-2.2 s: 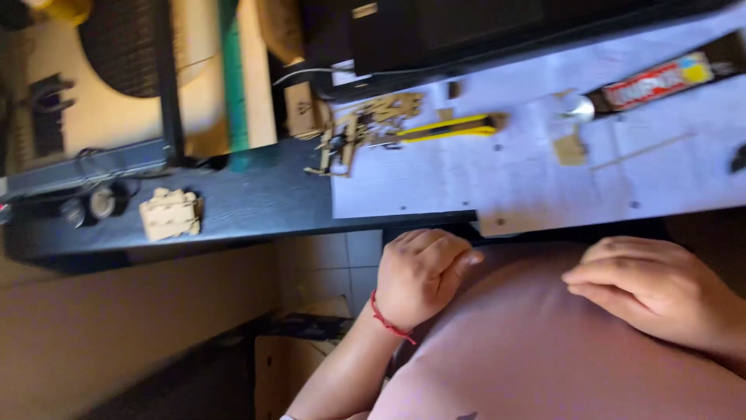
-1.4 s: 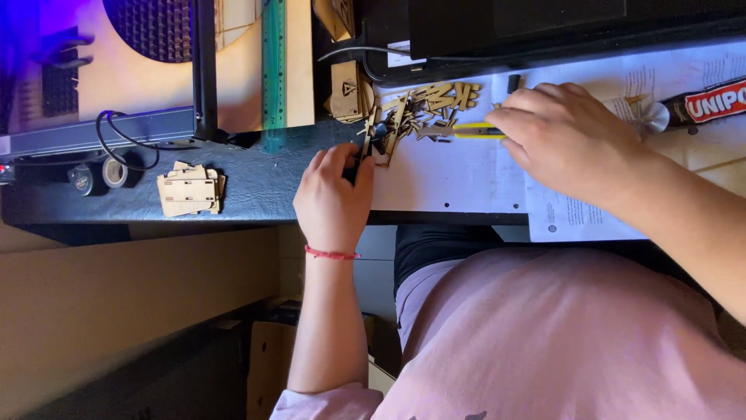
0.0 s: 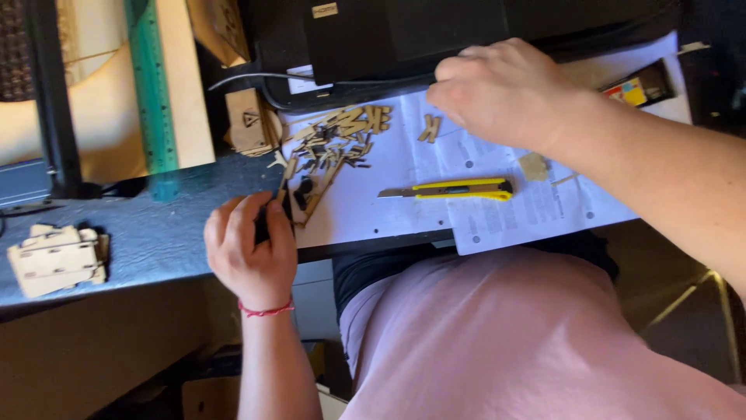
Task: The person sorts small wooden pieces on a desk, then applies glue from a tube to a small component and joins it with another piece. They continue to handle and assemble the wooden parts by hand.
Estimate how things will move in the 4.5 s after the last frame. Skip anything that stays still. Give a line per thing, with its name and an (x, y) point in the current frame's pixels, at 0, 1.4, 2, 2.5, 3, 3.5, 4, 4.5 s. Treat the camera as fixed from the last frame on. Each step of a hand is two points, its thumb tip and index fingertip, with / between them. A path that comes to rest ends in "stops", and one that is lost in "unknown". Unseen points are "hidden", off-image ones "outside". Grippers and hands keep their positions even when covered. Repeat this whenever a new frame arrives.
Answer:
bunch of long wooden offcuts: (312, 177) (327, 153) (312, 182) (312, 182) (332, 166) (300, 184) (300, 184) (328, 175)
wooden letter M: (350, 120) (388, 120) hidden hidden hidden hidden (431, 123) (431, 123)
small wooden cutout characters: (378, 118) (410, 119) hidden hidden hidden (443, 109) (447, 100) (451, 92)
left hand: (263, 200)/(267, 195) (344, 160)/(342, 150) (271, 124)/(284, 119) (255, 132)/(262, 126) (310, 200)/(335, 159) (405, 134)/(415, 100) (200, 245)/(201, 239) (321, 212)/(311, 187)
right hand: (447, 102)/(455, 105) (420, 134)/(393, 107) (416, 131)/(401, 129) (457, 110)/(440, 59) (459, 114)/(417, 112) (463, 95)/(426, 86) (453, 94)/(440, 112) (509, 47)/(488, 29)

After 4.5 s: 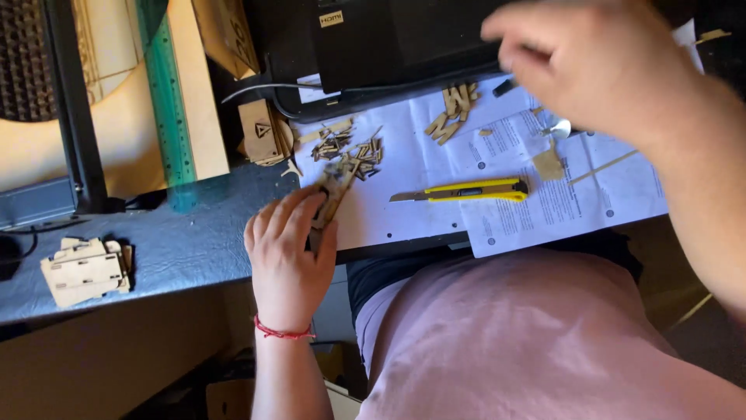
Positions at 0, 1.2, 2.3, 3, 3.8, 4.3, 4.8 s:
bunch of long wooden offcuts: (336, 187) (332, 185) (318, 178) outside outside outside hidden
left hand: (331, 222)/(320, 197) (348, 213)/(313, 166) (288, 202)/(281, 189) (306, 167)/(301, 157) unknown
right hand: (514, 47)/(491, 30) (391, 157)/(356, 131) (347, 180)/(340, 167) (441, 40)/(438, 30) outside unknown

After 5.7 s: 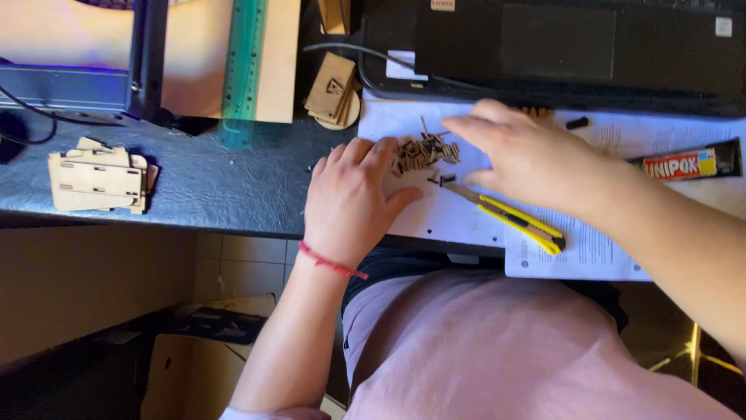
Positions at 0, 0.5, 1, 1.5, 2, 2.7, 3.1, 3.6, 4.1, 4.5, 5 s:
bunch of tiny wooden scraps: (422, 155) (421, 152) (411, 157) (399, 151) (387, 145) (401, 151) (397, 159) (391, 168) (301, 182) (302, 182) (316, 182)
left hand: (419, 191)/(395, 137) (400, 185)/(393, 141) (372, 158)/(369, 133) (355, 155)/(357, 139) (352, 156)/(357, 147) (358, 131)/(393, 95) (385, 132)/(412, 117) (367, 136)/(373, 149) (270, 154)/(269, 164) (270, 155)/(272, 163) (280, 156)/(287, 166)
right hand: (467, 176)/(442, 118) (454, 177)/(432, 115) (414, 194)/(397, 139) (386, 175)/(400, 158) (391, 137)/(415, 147) (427, 75)/(423, 120) (388, 122)/(361, 126) (506, 53)/(434, 46) (488, 141)/(459, 109) (472, 148)/(435, 116) (416, 159)/(408, 146)

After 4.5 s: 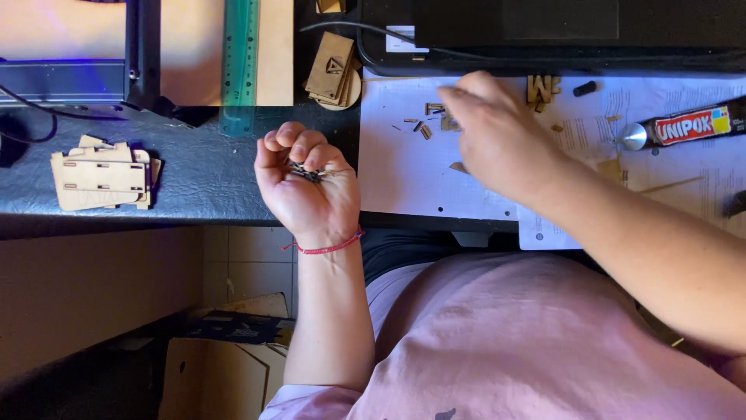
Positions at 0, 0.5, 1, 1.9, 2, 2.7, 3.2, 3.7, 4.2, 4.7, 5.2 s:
bunch of tiny wooden scraps: (304, 171) (316, 171) (359, 161) (308, 172) (311, 171) (303, 180) (312, 181) (364, 172) (377, 171) (258, 215) (264, 219)
left hand: (270, 143)/(273, 150) (280, 143)/(288, 152) (326, 138)/(341, 140) (275, 153)/(279, 157) (275, 155)/(281, 159) (268, 164)/(275, 168) (276, 163)/(283, 168) (326, 150)/(340, 148) (342, 147)/(354, 144) (236, 193)/(239, 210) (241, 199)/(249, 217)
right hand: (475, 123)/(436, 93) (418, 138)/(409, 126) (415, 118)/(406, 114) (446, 120)/(418, 96) (442, 124)/(412, 119) (416, 158)/(390, 136) (449, 139)/(432, 146) (397, 148)/(383, 155) (396, 150)/(378, 164) (448, 132)/(440, 132) (415, 107)/(411, 110)

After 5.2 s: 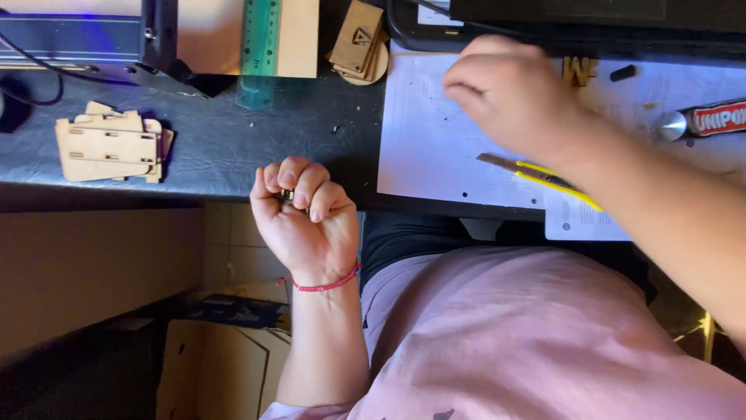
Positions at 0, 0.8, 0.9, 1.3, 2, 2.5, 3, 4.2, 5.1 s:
bunch of tiny wooden scraps: (288, 197) (287, 199) (292, 198) (291, 199) (298, 201) (300, 201) (308, 201) (363, 195) (536, 184)
wooden letter M: hidden (480, 91) (480, 91) (512, 92) (551, 101) (579, 107) stops
thin wooden stick: hidden hidden hidden hidden hidden hidden (471, 32) (485, 113) (609, 101)
left hand: (265, 175)/(273, 195) (266, 177)/(274, 199) (269, 173)/(277, 195) (269, 175)/(278, 196) (272, 175)/(283, 198) (276, 174)/(287, 197) (281, 174)/(294, 196) (349, 161)/(355, 190) (576, 130)/(566, 179)
right hand: (451, 87)/(446, 90) outside/(523, 6) (519, 48)/(495, 43) (519, 96)/(503, 85) (477, 49)/(457, 36) (468, 21)/(456, 39) (472, 40)/(453, 11) (491, 79)/(487, 79) (618, 87)/(620, 90)

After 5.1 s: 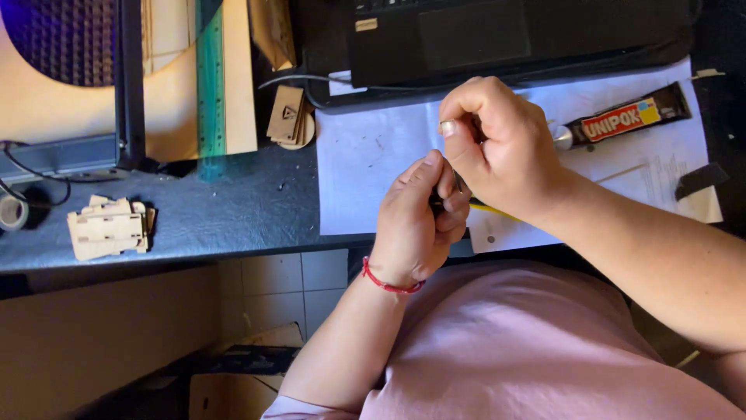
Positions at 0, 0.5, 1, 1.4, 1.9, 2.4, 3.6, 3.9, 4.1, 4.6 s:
bunch of tiny wooden scraps: (438, 201) (510, 175) (596, 181) (658, 104) outside outside outside hidden hidden hidden
left hand: (437, 155)/(439, 195) (527, 126)/(538, 151) (653, 113)/(654, 148) (720, 41)/(718, 76) unknown
right hand: (452, 119)/(453, 121) (580, 115)/(574, 118) (715, 136)/(687, 138) outside outside (704, 290)/(689, 254) outside outside outside outside/(702, 271)

